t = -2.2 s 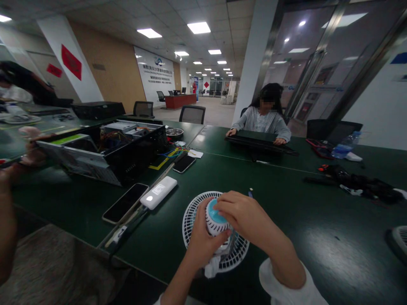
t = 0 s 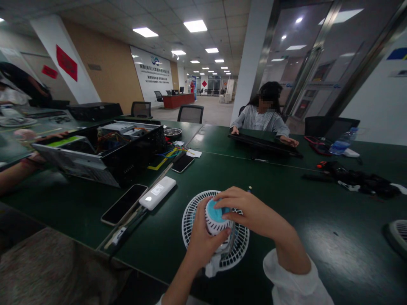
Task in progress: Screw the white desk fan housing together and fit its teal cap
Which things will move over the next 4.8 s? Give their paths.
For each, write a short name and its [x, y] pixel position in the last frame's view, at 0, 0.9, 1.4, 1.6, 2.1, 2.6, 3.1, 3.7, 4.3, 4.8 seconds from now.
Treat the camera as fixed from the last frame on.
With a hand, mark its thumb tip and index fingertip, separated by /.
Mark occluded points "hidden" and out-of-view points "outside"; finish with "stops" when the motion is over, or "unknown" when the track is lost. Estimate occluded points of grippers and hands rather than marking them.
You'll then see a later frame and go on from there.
right hand: [224, 216]/[213, 211] [215, 203]/[214, 194] [224, 207]/[213, 205] [224, 212]/[212, 211] [221, 212]/[214, 208] [216, 201]/[213, 192] [225, 210]/[212, 209] [216, 207]/[213, 205] [221, 201]/[214, 200] [222, 212]/[212, 210]

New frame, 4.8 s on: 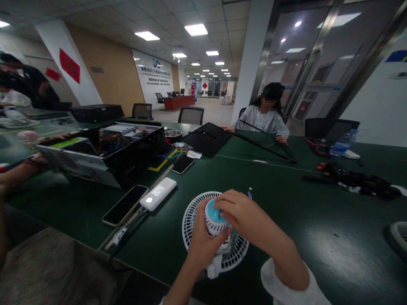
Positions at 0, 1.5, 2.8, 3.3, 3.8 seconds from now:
teal round cap: [217, 211] [215, 211] [220, 211] [213, 213] [213, 224]
right hand: [222, 212]/[212, 211] [216, 202]/[213, 196] [217, 203]/[214, 200] [224, 212]/[213, 210] [218, 212]/[213, 207]

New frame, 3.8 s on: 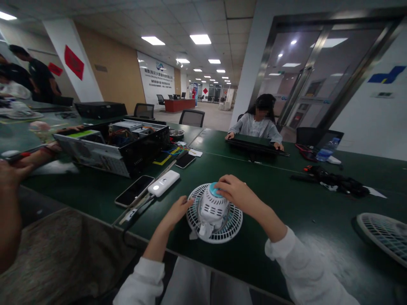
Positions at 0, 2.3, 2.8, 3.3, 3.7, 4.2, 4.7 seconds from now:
white desk fan: [214, 212] [324, 185] [218, 216] [215, 217] stops
teal round cap: [216, 190] hidden [292, 214] stops
left hand: [191, 193]/[189, 190] [312, 181]/[306, 172] [201, 213]/[197, 208] [194, 207]/[185, 196] [226, 209]/[213, 183] [222, 210]/[212, 186] [220, 211]/[213, 187]

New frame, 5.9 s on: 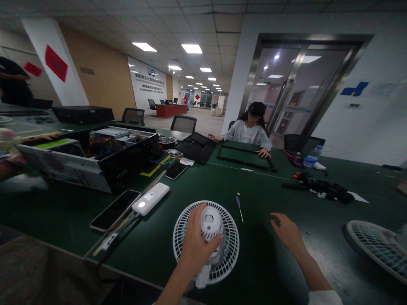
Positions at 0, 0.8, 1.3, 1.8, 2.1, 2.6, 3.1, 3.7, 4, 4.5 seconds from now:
small purple-handled screwdriver: [239, 207] [236, 186] [216, 200] [215, 200] [217, 203] [215, 207] stops
right hand: [272, 219]/[268, 215] [240, 179]/[243, 166] [219, 196]/[215, 183] [217, 195]/[214, 182] [222, 200]/[215, 190] [219, 203]/[215, 199] [217, 204]/[210, 197] [220, 205]/[208, 190] [222, 204]/[210, 188] [220, 207]/[207, 194]

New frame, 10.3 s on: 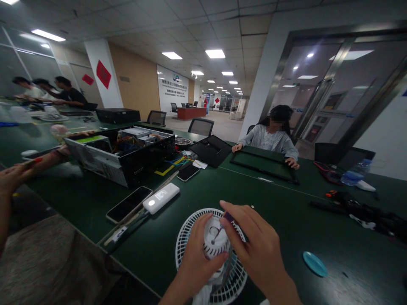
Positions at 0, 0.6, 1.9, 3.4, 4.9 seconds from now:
right hand: [227, 220]/[218, 204] [230, 223]/[218, 202] [228, 221]/[221, 201] [226, 225]/[214, 200] [228, 221]/[220, 195]

